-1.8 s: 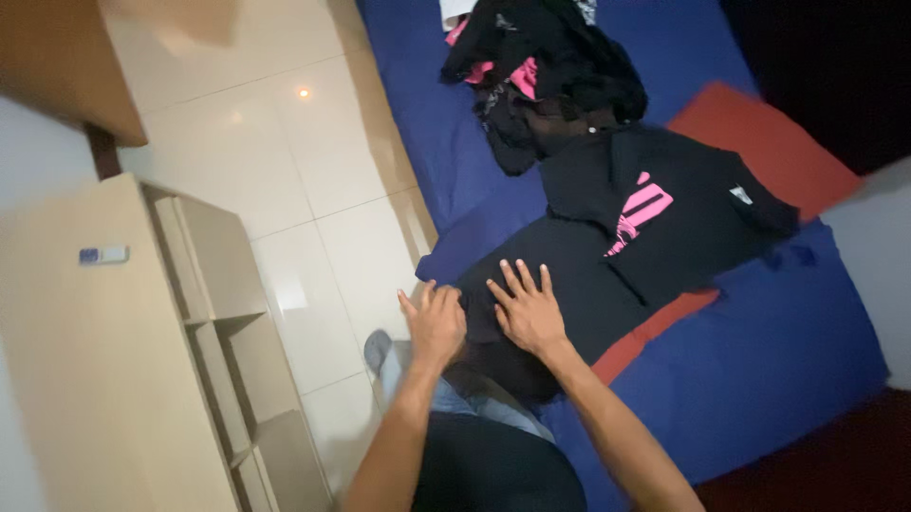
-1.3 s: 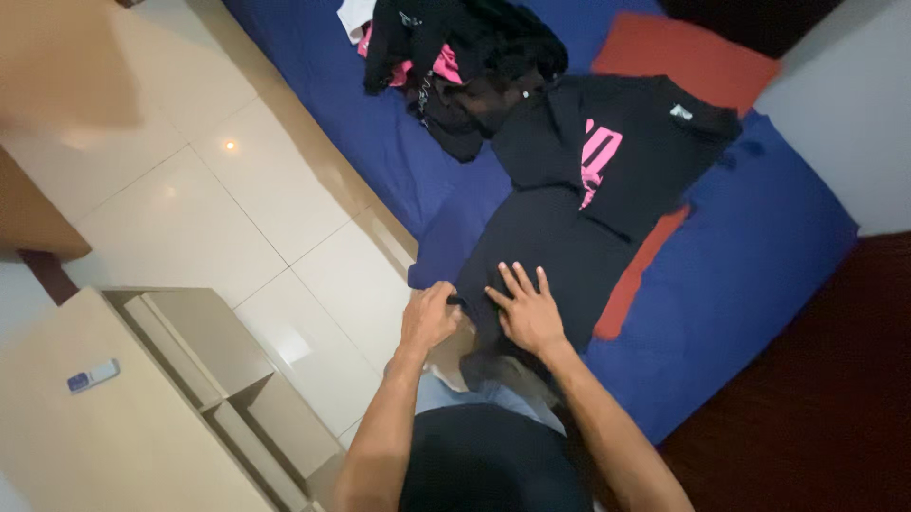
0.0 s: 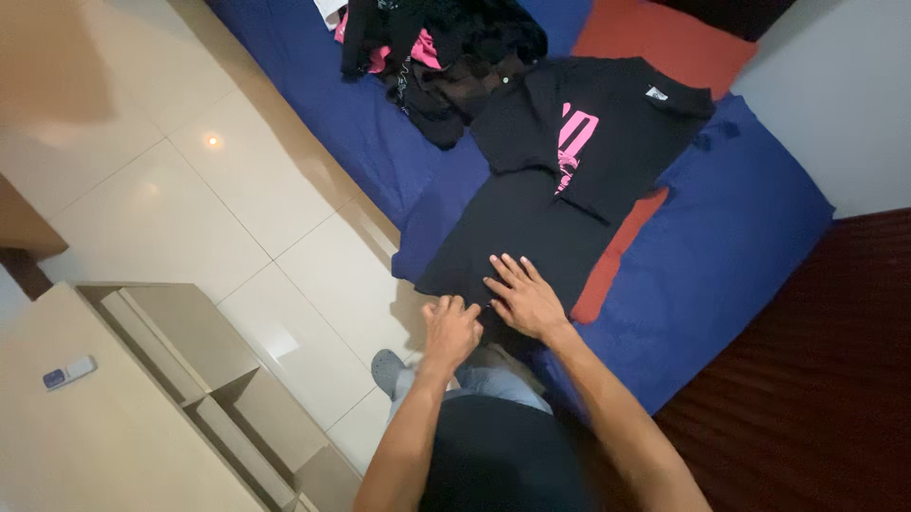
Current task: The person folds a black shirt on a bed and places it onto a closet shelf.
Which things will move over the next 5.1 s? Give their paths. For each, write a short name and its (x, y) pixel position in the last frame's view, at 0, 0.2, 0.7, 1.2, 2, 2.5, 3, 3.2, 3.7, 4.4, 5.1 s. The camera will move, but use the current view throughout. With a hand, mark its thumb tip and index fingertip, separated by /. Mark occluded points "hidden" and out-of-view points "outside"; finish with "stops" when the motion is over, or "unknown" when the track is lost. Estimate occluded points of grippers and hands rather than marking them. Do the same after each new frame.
left hand: (477, 326)/(477, 313) (474, 332)/(473, 321) (477, 340)/(472, 333) (448, 302)/(439, 287) (432, 273)/(420, 260) (449, 250)/(440, 247) (473, 217)/(468, 216) (489, 211)/(475, 206) (480, 169)/(481, 149) (508, 102)/(505, 100) (627, 87)/(615, 95)
right hand: (493, 303)/(488, 279) (494, 303)/(489, 279) (497, 297)/(491, 275) (508, 303)/(503, 292) (504, 306)/(496, 294) (498, 267)/(503, 257) (506, 242)/(532, 208) (518, 226)/(539, 203) (522, 207)/(549, 185) (509, 167)/(530, 157) (579, 199)/(583, 208)

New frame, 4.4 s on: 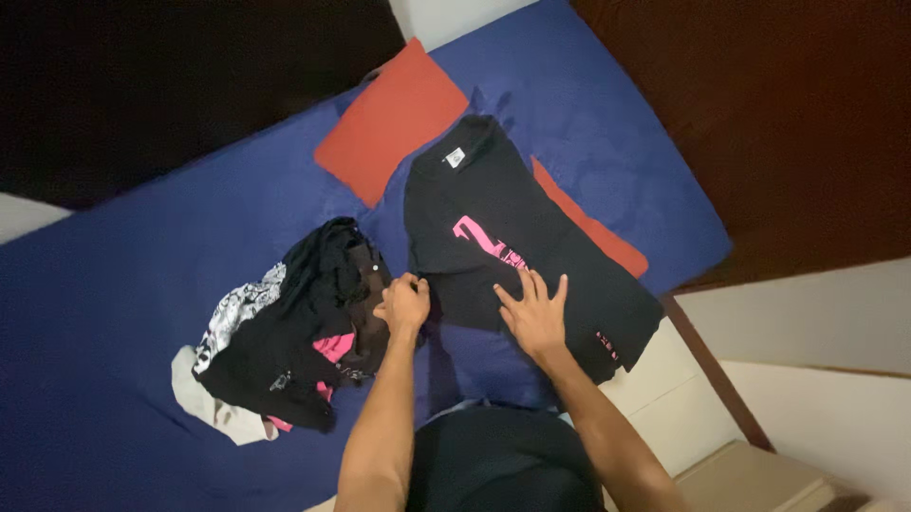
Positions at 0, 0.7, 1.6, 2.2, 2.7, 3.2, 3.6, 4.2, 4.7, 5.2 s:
black T-shirt with pink print: (515, 259) (530, 255) (513, 248) (506, 235) (514, 235) (506, 237) (506, 233) (505, 235) (512, 239) (533, 233)
left hand: (424, 283)/(417, 283) (455, 173)/(459, 187) (420, 202)/(416, 196) (401, 174)/(399, 179) (405, 170)/(405, 179) (397, 186)/(397, 190) (399, 177)/(400, 183) (404, 187)/(412, 196) (418, 207)/(416, 217) (483, 269)/(479, 281)
right hand: (502, 310)/(498, 287) (550, 248)/(557, 244) (514, 197)/(521, 160) (457, 185)/(450, 155) (454, 178)/(447, 156) (453, 178)/(447, 153) (458, 176)/(451, 152) (460, 182)/(445, 163) (490, 186)/(477, 164) (518, 238)/(496, 224)

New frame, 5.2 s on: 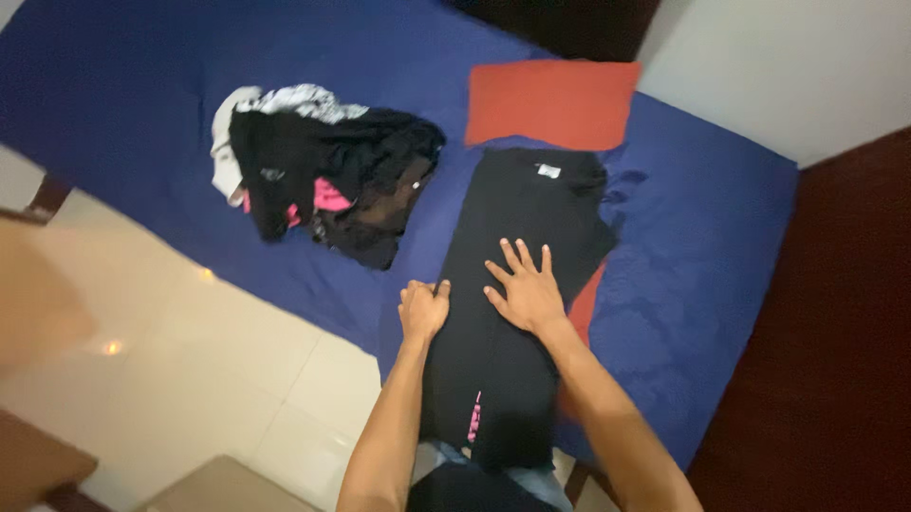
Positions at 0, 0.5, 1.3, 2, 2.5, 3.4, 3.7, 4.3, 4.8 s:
black T-shirt with pink print: (512, 302) (517, 303) (510, 311) (517, 317) (519, 312) (507, 292) (501, 299) (501, 280) (500, 276)
left hand: (446, 282)/(438, 287) (434, 359)/(407, 349) (470, 447)/(462, 438) (471, 441)/(467, 437) (514, 345)/(500, 326) (540, 307)/(536, 298) (500, 283)/(495, 280) (462, 250)/(458, 256) (458, 253)/(442, 251)
right hand: (489, 291)/(490, 264) (485, 315)/(480, 292) (490, 427)/(474, 397) (489, 407)/(480, 371) (543, 317)/(540, 285) (607, 241)/(602, 223) (576, 196)/(579, 186) (481, 152)/(486, 141) (479, 157)/(486, 133)

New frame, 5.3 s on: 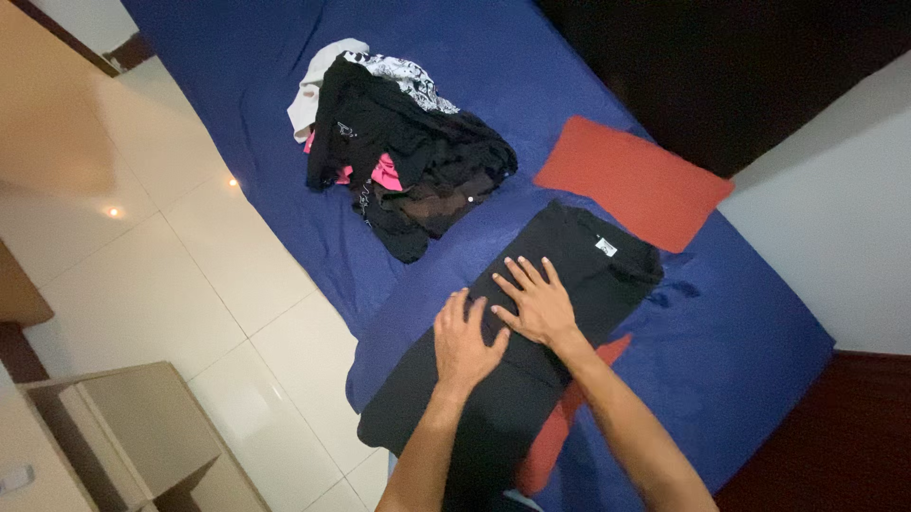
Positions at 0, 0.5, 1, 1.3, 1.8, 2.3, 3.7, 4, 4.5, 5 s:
black T-shirt with pink print: (510, 348) (508, 354) (508, 352) (508, 349) (507, 349) (511, 350) (518, 358) (518, 358) (504, 358) (498, 364)
left hand: (502, 332)/(479, 300) (502, 349)/(500, 326) (480, 316)/(465, 300) (478, 300)/(469, 302) (477, 297)/(470, 298) (495, 343)/(488, 321) (483, 438)/(478, 399) (444, 428)/(436, 407) (391, 418)/(377, 391) (359, 441)/(351, 413)
right hand: (493, 309)/(496, 274) (520, 292)/(520, 260) (538, 262)/(545, 230) (509, 326)/(519, 279) (504, 338)/(522, 278) (496, 320)/(498, 290) (502, 388)/(513, 356) (493, 425)/(510, 395) (480, 490)/(515, 484) (463, 502)/outside

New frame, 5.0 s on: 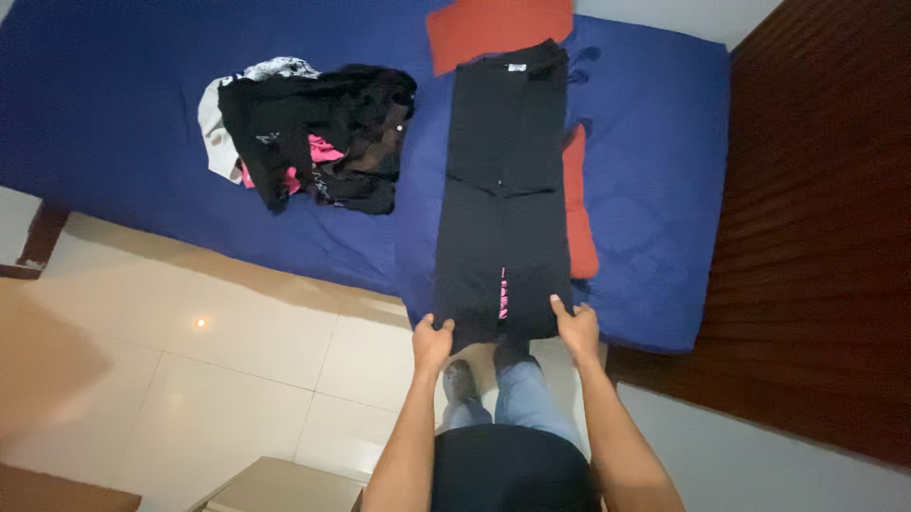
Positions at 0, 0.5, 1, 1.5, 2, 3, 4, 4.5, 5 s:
black T-shirt with pink print: (504, 196) (498, 194) (496, 213) (509, 200) (513, 148) (506, 134) (508, 107) stops
left hand: (450, 320)/(429, 312) (442, 336)/(430, 327) (432, 345)/(410, 331) (448, 277)/(436, 268) (463, 177)/(455, 174) (433, 149)/(437, 155) (499, 140)/(488, 128) (491, 135)/(488, 130) (459, 137)/(433, 124)
right hand: (552, 298)/(577, 306) (546, 321)/(559, 324) (546, 355)/(555, 355) (576, 282)/(581, 276) (572, 174)/(571, 171) (571, 145)/(564, 152) (509, 147)/(521, 133) (517, 144)/(519, 139) (534, 145)/(548, 125)

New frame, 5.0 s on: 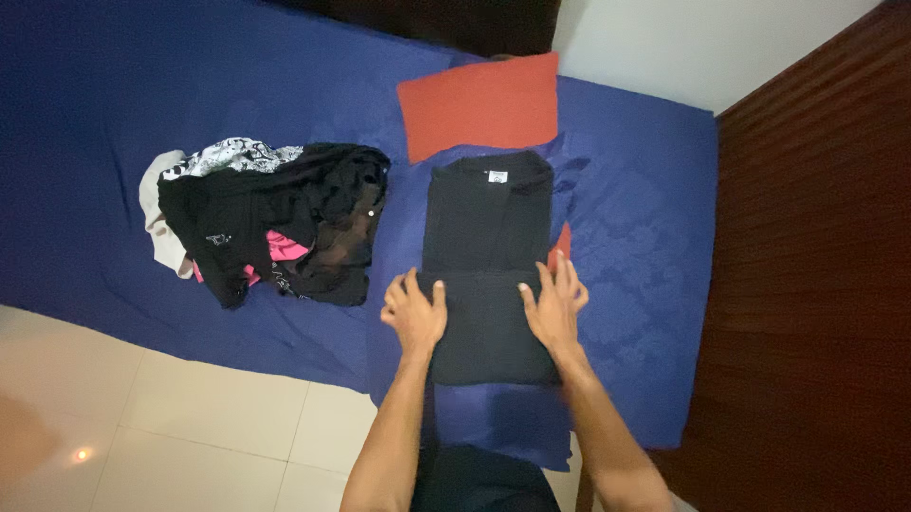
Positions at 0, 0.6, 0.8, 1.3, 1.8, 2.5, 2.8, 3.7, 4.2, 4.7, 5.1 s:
black T-shirt with pink print: (488, 270) (488, 283) (488, 284) (489, 286) (489, 286) (492, 307) (495, 330) (504, 489) outside (511, 447) (496, 365)
left hand: (440, 287)/(411, 270) (425, 299)/(402, 282) (489, 324)/(484, 296) (482, 331)/(474, 299) (453, 337)/(442, 308) (450, 383)/(455, 351) (452, 408)/(457, 374) outside/(460, 510) outside (415, 422)/(394, 410) (419, 312)/(401, 303)
right hand: (521, 291)/(536, 267) (552, 289)/(572, 273) (493, 320)/(498, 291) (506, 325)/(505, 297) (536, 334)/(559, 305) (521, 391)/(512, 352) (530, 420)/(518, 373) outside/(559, 500) outside (598, 409)/(604, 397) (576, 302)/(577, 310)

